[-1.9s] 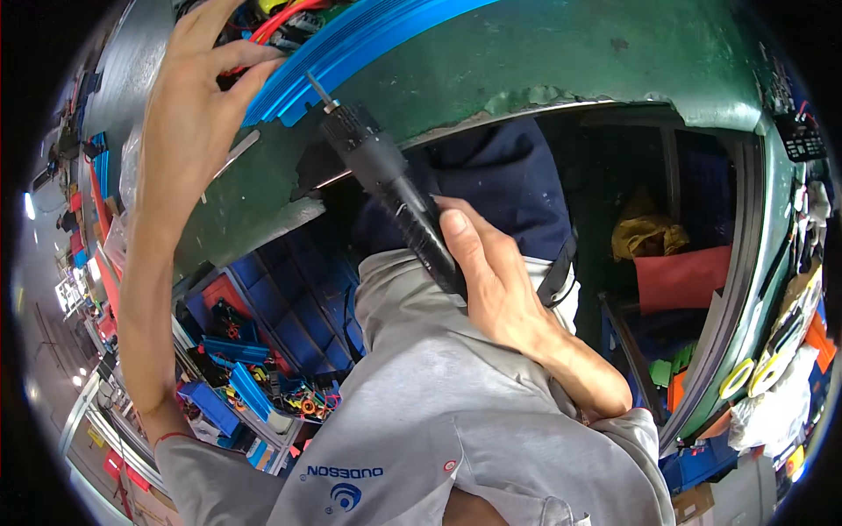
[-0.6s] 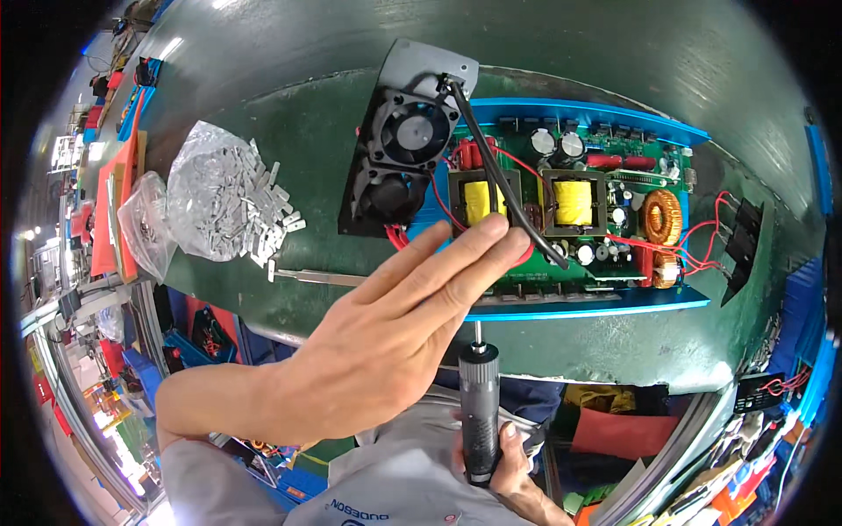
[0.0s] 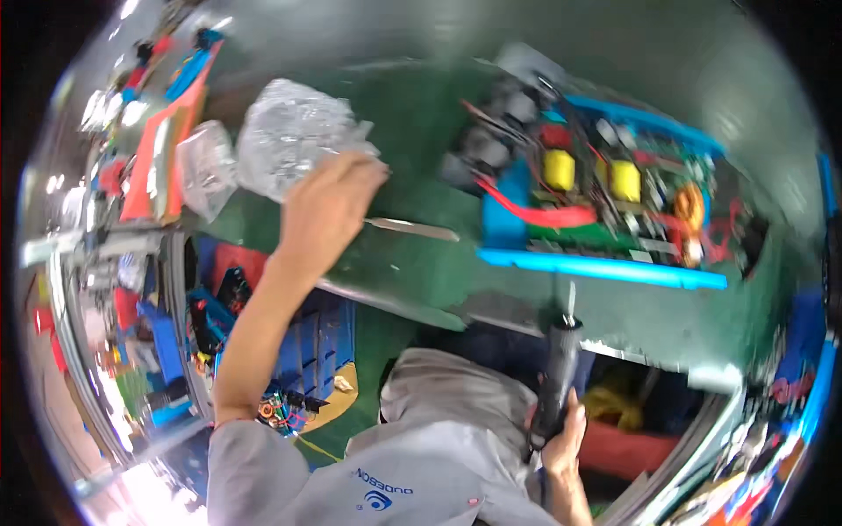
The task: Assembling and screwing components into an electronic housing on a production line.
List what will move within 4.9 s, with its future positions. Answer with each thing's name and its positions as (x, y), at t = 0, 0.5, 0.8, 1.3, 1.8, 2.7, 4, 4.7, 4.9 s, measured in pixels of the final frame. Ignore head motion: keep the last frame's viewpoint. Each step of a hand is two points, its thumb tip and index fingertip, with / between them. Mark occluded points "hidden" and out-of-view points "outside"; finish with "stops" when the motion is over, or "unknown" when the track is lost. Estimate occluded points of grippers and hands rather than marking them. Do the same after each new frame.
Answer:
black electric screwdriver: (558, 375) (534, 346) (529, 347) (528, 350) (535, 371) (536, 371) (551, 348) (548, 365) (556, 368)
small metal clamp strip: hidden (499, 147) (550, 209) hidden hidden hidden hidden hidden hidden
left hand: (365, 183)/(370, 169) (483, 153)/(482, 135) (539, 209)/(546, 190) (547, 216)/(559, 209) (549, 241)/(554, 228) (532, 268)/(558, 237) (552, 218)/(565, 205) (571, 233)/(583, 224) (570, 251)/(579, 240)
right hand: (576, 407)/(537, 386) (551, 392)/(543, 364) (563, 390)/(530, 363) (566, 381)/(515, 365) (578, 390)/(498, 386) (571, 390)/(503, 381) (575, 395)/(556, 365) (591, 384)/(522, 376) (598, 388)/(523, 380)

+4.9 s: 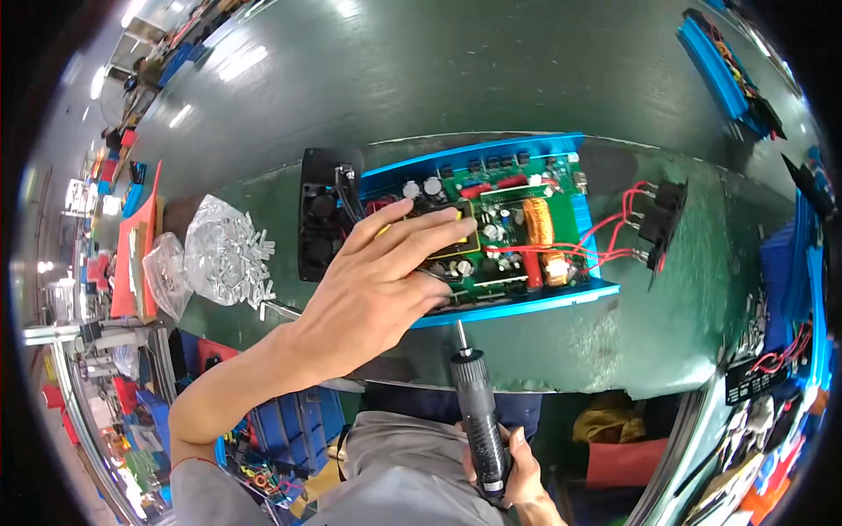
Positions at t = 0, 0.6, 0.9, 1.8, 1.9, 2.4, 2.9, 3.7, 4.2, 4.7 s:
black electric screwdriver: (478, 414) (480, 406) (466, 399) (459, 403) (457, 401) (456, 398) (466, 411) (474, 412) (660, 322) (670, 286)
blue housing with circuit board: (487, 230) (487, 230) (475, 235) (464, 235) (461, 234) (462, 232) (476, 225) (476, 225) (472, 230) (442, 202)
black dual-fan end panel: (326, 210) (326, 210) (326, 210) (326, 210) (326, 210) (326, 210) (326, 210) (326, 210) (315, 242) (309, 262)
left hand: (427, 308)/(430, 297) (419, 291)/(428, 283) (406, 264)/(416, 255) (409, 270)/(420, 261) (409, 271)/(420, 262) (412, 267)/(425, 261) (422, 296)/(429, 289) (413, 325)/(434, 294) (445, 162)/(424, 164) (382, 160)/(369, 165)
right hand: (520, 429)/(453, 428) (509, 440)/(478, 415) (491, 439)/(480, 410) (506, 434)/(461, 412) (505, 435)/(461, 411) (496, 433)/(457, 413) (505, 428)/(444, 421) (511, 429)/(449, 430) (629, 369)/(665, 347) (678, 237)/(693, 223)

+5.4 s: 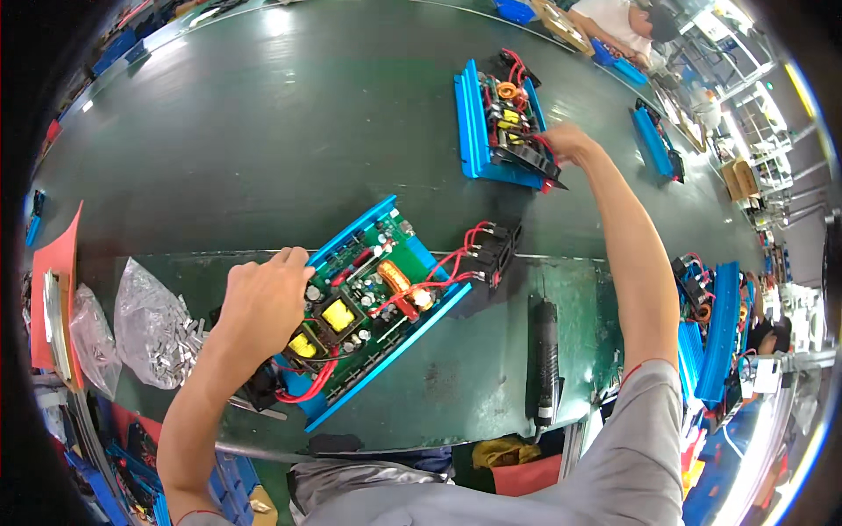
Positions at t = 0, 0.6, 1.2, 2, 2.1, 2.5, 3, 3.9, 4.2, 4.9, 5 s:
blue housing with circuit board: (355, 313) (360, 302) (366, 289) (402, 365) (403, 372) (421, 344) (417, 355) stops
blue housing with circuit board: (504, 125) (591, 225) (585, 285) (588, 293) stops
black dual-fan end panel: (257, 381) (266, 368) (291, 354) (434, 467) (466, 469) (539, 360) (555, 331) (554, 314) (557, 323) (540, 348) (540, 348)
left hand: (303, 275)/(292, 274) (308, 266)/(296, 267) (314, 264)/(300, 264) (329, 374)/(318, 344) (339, 390)/(321, 362) (384, 398)/(353, 391) (514, 430)/(508, 377) (540, 364)/(516, 343) (515, 362)/(507, 361) (351, 405)/(343, 393) (338, 413)/(331, 400)
right hand: (533, 140)/(545, 152) (634, 231)/(633, 230) (624, 308)/(622, 305) (458, 467)/(430, 452) (497, 460)/(467, 450) (552, 380)/(528, 369) (562, 332)/(552, 315) (567, 310)/(554, 303) (580, 319)/(561, 314) (506, 425)/(501, 412) (488, 419)/(485, 404)

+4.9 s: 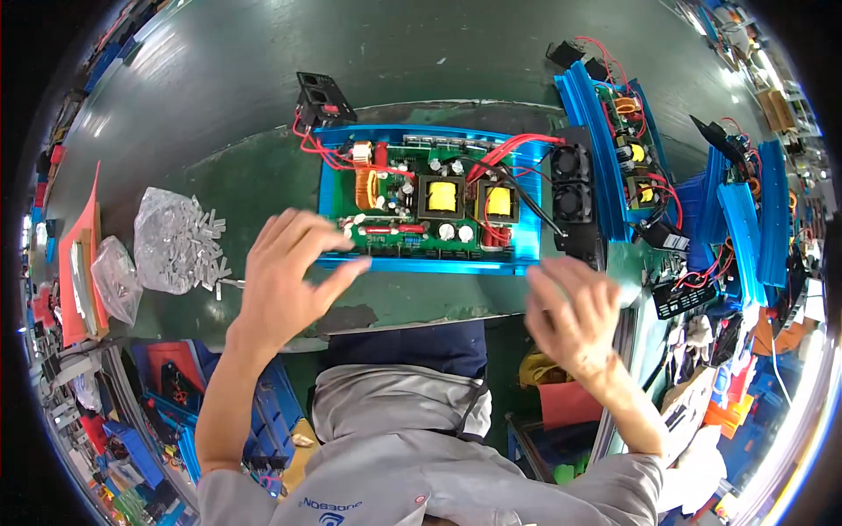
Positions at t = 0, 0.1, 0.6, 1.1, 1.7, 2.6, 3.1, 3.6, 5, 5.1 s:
black electric screwdriver: (596, 256) (596, 256) (596, 256) (596, 256) (596, 256) (596, 256) (596, 256) (586, 245) (450, 327) (449, 325)
blue housing with circuit board: (432, 200) (430, 202) (417, 186) (424, 176) stops
black dual-fan end panel: (574, 191) (574, 191) (574, 191) (559, 163) (559, 148) stops
metal tweezers: (233, 283) (233, 283) (246, 286) (257, 288) (199, 300) (222, 295) (226, 310) (283, 273) (410, 215) (408, 213)
small metal clamp strip: hidden hidden hidden hidden hidden (240, 225) (304, 298) (365, 264) (435, 212) (432, 210)
left hand: (355, 263)/(342, 243) (343, 279)/(330, 257) (290, 280)/(275, 259) (252, 301)/(246, 276) (226, 297)/(215, 290) (232, 286)/(238, 274) (248, 305)/(251, 285) (310, 266)/(305, 252) (405, 203)/(400, 182) (406, 200)/(401, 178)
right hand: (544, 291)/(533, 265) (523, 287)/(514, 258) (532, 241)/(524, 218) (526, 138)/(518, 127) (269, 243)/(252, 233) (250, 213)/(251, 208) (315, 289)/(310, 284) (576, 261)/(599, 246) (437, 378)/(455, 347) (445, 370)/(452, 347)

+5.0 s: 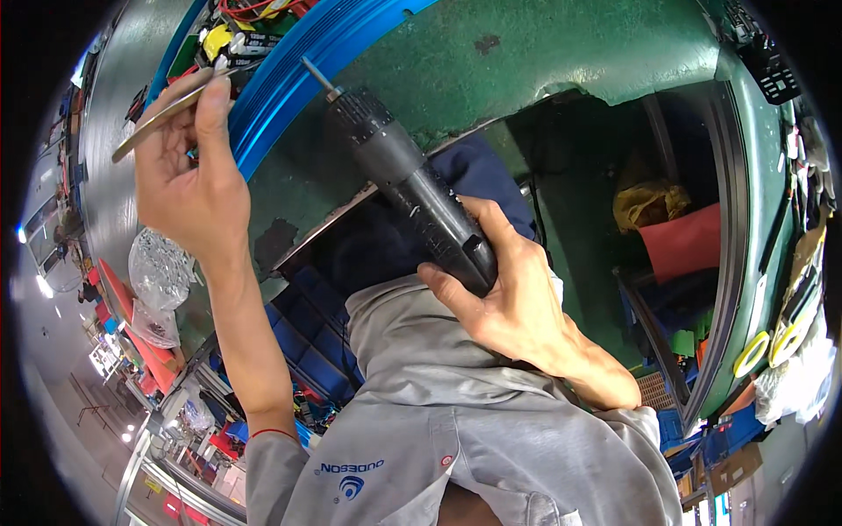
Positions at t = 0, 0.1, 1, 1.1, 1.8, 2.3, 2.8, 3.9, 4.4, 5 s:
black electric screwdriver: (414, 188) (408, 186) (493, 256) (496, 256) (484, 250) (484, 245) (534, 206) (416, 212) (399, 215) (440, 230)
metal tweezers: (178, 108) (169, 110) (259, 182) (261, 178) (275, 195) (349, 184) hidden (208, 259) stops
small metal clamp strip: (258, 62) (249, 65) (263, 82) (261, 81) (256, 88) hidden hidden hidden hidden hidden
small metal clamp strip: hidden hidden hidden hidden hidden hidden hidden (175, 124) (221, 110) (289, 97)
left hand: (207, 89)/(192, 77) (204, 86)/(188, 75) (264, 146)/(235, 132) (262, 145)/(237, 129) (237, 181)/(213, 138) (296, 173)/(297, 116) (286, 141)/(268, 108) (160, 155)/(167, 129) (231, 118)/(229, 101) (269, 129)/(259, 116)
right hand: (425, 274)/(444, 214) (423, 260)/(440, 216) (548, 260)/(458, 312) (551, 261)/(455, 315) (478, 312)/(471, 288) (518, 277)/(474, 282) (577, 227)/(515, 242) (480, 253)/(446, 231) (466, 248)/(433, 231) (492, 221)/(427, 264)

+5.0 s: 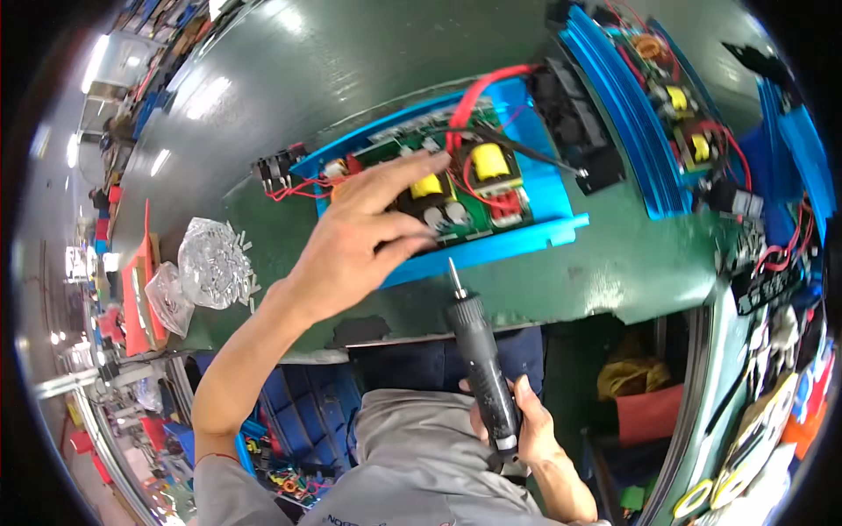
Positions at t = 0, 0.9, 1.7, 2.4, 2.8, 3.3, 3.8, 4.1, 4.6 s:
black electric screwdriver: (482, 366) (536, 357) (463, 356) (452, 348) (453, 362) (480, 374) (538, 365) (512, 360) (437, 355)
small metal clamp strip: hidden hidden hidden hidden hidden hidden hidden (248, 228) (222, 224)
left hand: (419, 250)/(417, 237) (450, 260)/(462, 225) (235, 217)/(242, 213) (400, 233)/(416, 220) (379, 231)/(387, 220) (387, 278)/(404, 250) (316, 254)/(308, 230) (241, 238)/(239, 236) (236, 220)/(224, 215)
right hand: (526, 373)/(461, 386) (570, 374)/(507, 375) (505, 394)/(479, 371) (494, 382)/(476, 358) (505, 368)/(436, 385) (520, 383)/(461, 389) (566, 390)/(522, 377) (538, 384)/(505, 378) (475, 386)/(458, 368)

